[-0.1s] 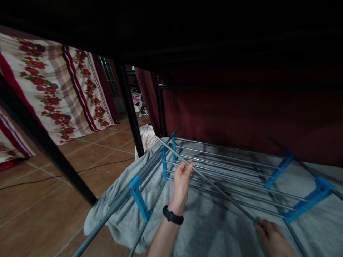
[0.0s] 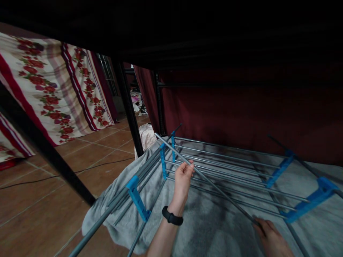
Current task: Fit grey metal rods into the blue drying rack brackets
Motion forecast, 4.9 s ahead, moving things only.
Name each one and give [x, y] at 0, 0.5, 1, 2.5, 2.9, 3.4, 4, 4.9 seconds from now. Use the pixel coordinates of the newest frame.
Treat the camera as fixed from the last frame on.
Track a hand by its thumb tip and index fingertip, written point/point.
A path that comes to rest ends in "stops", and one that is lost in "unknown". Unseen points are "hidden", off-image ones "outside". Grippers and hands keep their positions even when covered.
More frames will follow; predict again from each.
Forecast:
grey metal rod: [197, 171] [198, 166] [204, 164] [208, 190] [211, 193] [217, 203] [222, 202] [218, 198]
left hand: [195, 165]/[194, 163] [208, 173]/[206, 169] [215, 179]/[213, 174] [185, 186]/[194, 185] [184, 190]/[193, 189] [176, 187]/[178, 185] [168, 184]/[166, 178] unknown
right hand: [255, 228]/[254, 223] [240, 227]/[236, 219] [225, 226]/[220, 221] [260, 215]/[256, 208] [280, 217]/[280, 215] [299, 233]/[300, 230] [298, 233]/[318, 233] [303, 225]/[303, 223]

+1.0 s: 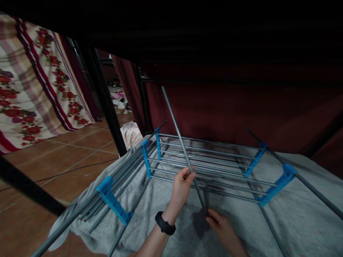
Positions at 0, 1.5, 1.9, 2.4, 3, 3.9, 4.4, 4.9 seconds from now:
grey metal rod: [188, 160] [191, 185] [194, 188] [200, 196] [205, 196] [201, 191] [199, 190] [199, 189]
left hand: [196, 173]/[195, 169] [168, 183]/[177, 181] [167, 187]/[177, 186] [159, 185]/[162, 183] [150, 183]/[149, 177] unknown
right hand: [207, 218]/[202, 214] [237, 203]/[234, 197] [254, 202]/[254, 201] [269, 215]/[270, 212] [268, 215]/[283, 212] [271, 207]/[271, 205] [272, 205]/[271, 204] [274, 209]/[272, 206]

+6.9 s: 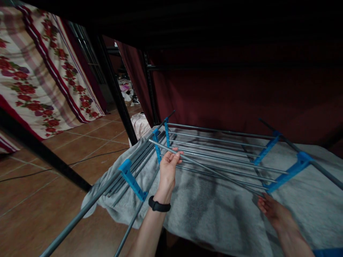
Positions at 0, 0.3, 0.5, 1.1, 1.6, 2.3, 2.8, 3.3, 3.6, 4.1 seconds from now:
grey metal rod: [197, 164] [191, 161] [188, 159] [181, 153] [185, 152] [214, 141] [213, 171] [206, 180] [214, 183] [217, 184]
left hand: [180, 154]/[178, 150] [181, 154]/[179, 149] [182, 154]/[179, 149] [189, 158]/[186, 152] [198, 163]/[195, 157] [193, 167]/[199, 160] [185, 175]/[196, 170] [184, 179]/[193, 178] [182, 179]/[187, 179] [185, 180]/[187, 180]
right hand: [263, 199]/[264, 196] [255, 196]/[255, 193] [247, 196]/[246, 190] [225, 197]/[222, 196] [216, 197]/[215, 200] [226, 192]/[222, 189] [245, 185]/[241, 179] [251, 189]/[250, 188] [260, 194]/[260, 192] [266, 198]/[266, 193]

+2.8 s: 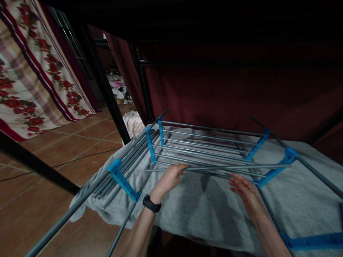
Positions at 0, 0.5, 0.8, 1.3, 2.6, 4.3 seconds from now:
grey metal rod: [206, 168] [200, 178] [208, 181] [210, 181] [206, 177] [203, 174]
left hand: [179, 174]/[190, 169] [178, 178]/[187, 176] [176, 177]/[181, 178] [179, 179]/[181, 178] [162, 171]/[163, 168] unknown
right hand: [237, 181]/[233, 176] [243, 185]/[242, 184] [251, 189]/[251, 187] [256, 193]/[256, 188] [256, 187]/[263, 187] [265, 185]/[272, 189]

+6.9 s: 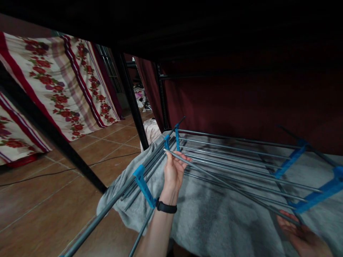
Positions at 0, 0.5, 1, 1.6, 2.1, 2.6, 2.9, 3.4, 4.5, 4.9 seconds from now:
grey metal rod: [214, 178] [214, 177] [216, 175] [218, 178] [216, 175] [213, 172] [213, 171] [206, 163] [236, 176] [226, 188]
left hand: [169, 152]/[180, 155] [176, 153]/[188, 160] [190, 158]/[195, 161] [192, 158]/[196, 161] [201, 162]/[201, 163] [204, 162]/[203, 161] [204, 162]/[203, 160] [220, 171]/[216, 164] [220, 184]/[229, 176] [211, 189]/[220, 186]
right hand: [294, 231]/[290, 214] [287, 229]/[279, 214] [297, 226]/[294, 214] [298, 225]/[299, 217] [295, 222]/[295, 215] [285, 220]/[286, 215] [282, 219]/[284, 215] [249, 208]/[246, 212] [268, 199]/[264, 193] [283, 198]/[276, 190]

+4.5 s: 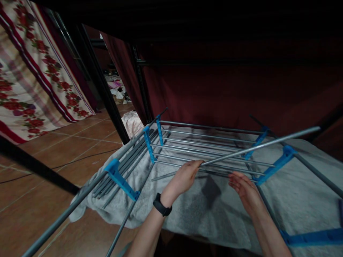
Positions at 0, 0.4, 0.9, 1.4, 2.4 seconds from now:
grey metal rod: [212, 161] [204, 173] [210, 174] [208, 173] [203, 170]
left hand: [198, 170]/[206, 162] [191, 176]/[199, 172] [170, 171]/[173, 169] [158, 168]/[156, 163] [149, 161]/[150, 158]
right hand: [237, 178]/[235, 173] [247, 176]/[244, 169] [253, 177]/[254, 179] [254, 177]/[256, 180] [264, 181]/[273, 179]

